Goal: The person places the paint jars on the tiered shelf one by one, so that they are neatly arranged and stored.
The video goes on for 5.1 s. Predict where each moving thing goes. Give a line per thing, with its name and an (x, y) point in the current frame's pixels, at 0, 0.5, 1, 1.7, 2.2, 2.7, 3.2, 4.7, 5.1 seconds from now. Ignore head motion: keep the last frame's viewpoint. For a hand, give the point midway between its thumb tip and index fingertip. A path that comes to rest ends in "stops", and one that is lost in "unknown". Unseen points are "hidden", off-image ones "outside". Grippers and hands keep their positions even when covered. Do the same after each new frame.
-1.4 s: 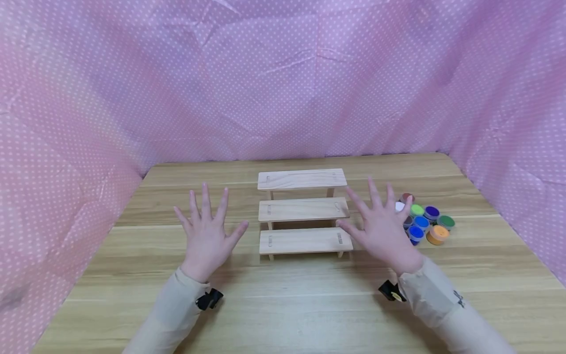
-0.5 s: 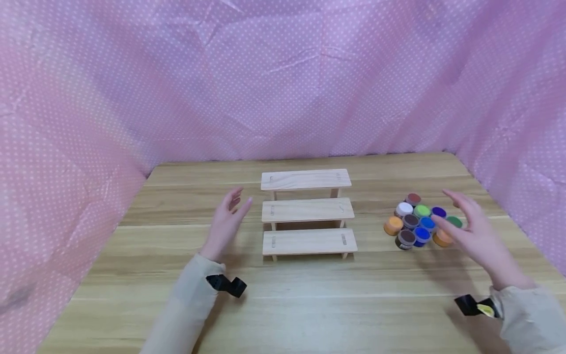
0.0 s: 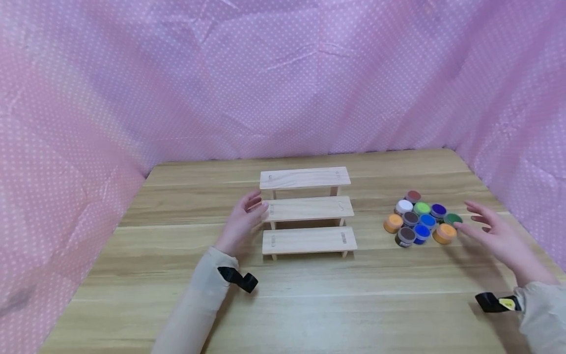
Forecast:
orange paint jar: (445, 234) (445, 234) (443, 235) (442, 236) (446, 232) (448, 213) (421, 195) (308, 183) (286, 174)
left hand: (262, 198) (267, 203) (267, 206) (266, 206) stops
right hand: (465, 213) (449, 230) (443, 233) (441, 235) (446, 229) (450, 210) (422, 192) (305, 182) (282, 172)

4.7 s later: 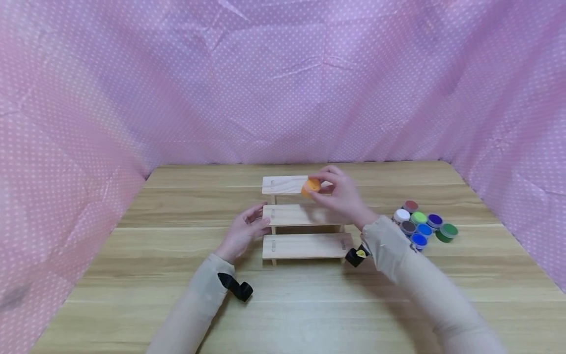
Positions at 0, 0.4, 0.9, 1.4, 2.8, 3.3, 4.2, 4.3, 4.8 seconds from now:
orange paint jar: (310, 188) (289, 179) (278, 176) stops
right hand: (307, 188) (285, 177) (271, 175) (270, 175) (281, 176) (301, 195) (353, 224) (363, 223) (398, 223)

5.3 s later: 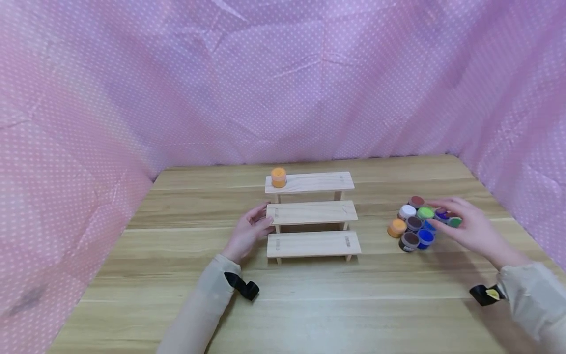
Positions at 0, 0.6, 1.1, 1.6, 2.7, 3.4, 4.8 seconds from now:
dark green paint jar: (454, 223) (454, 223) (455, 228) (455, 228) (454, 228) (462, 220) (404, 196)
right hand: (430, 215) (452, 215) (454, 224) (451, 227) (453, 226) (462, 220) (404, 199)

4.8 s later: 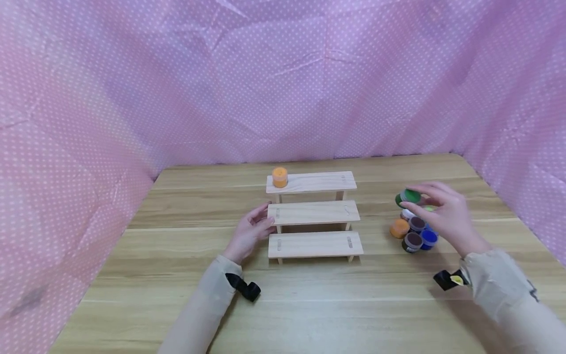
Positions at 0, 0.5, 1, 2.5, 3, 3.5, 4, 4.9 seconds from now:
dark green paint jar: (409, 199) (383, 195) (360, 195) (309, 176) (303, 175) stops
right hand: (407, 199) (382, 196) (358, 195) (301, 175) (295, 174) (290, 175) stops

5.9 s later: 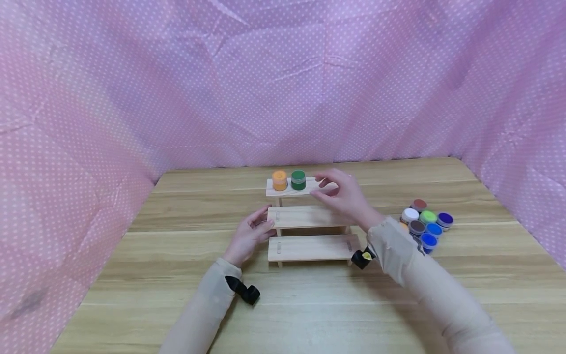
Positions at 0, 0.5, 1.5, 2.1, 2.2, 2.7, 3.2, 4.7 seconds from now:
right hand: (311, 187) (318, 202) (355, 217) (399, 212) (407, 211) (444, 207) (449, 211) (440, 218)

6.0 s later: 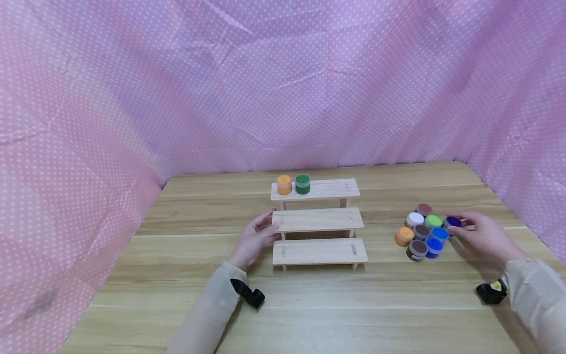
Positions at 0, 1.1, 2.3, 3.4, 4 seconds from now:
dark purple paint jar: (452, 225) (455, 209) (396, 200) (371, 188) (353, 184)
right hand: (449, 223) (456, 206) (393, 199) (367, 186) (348, 182)

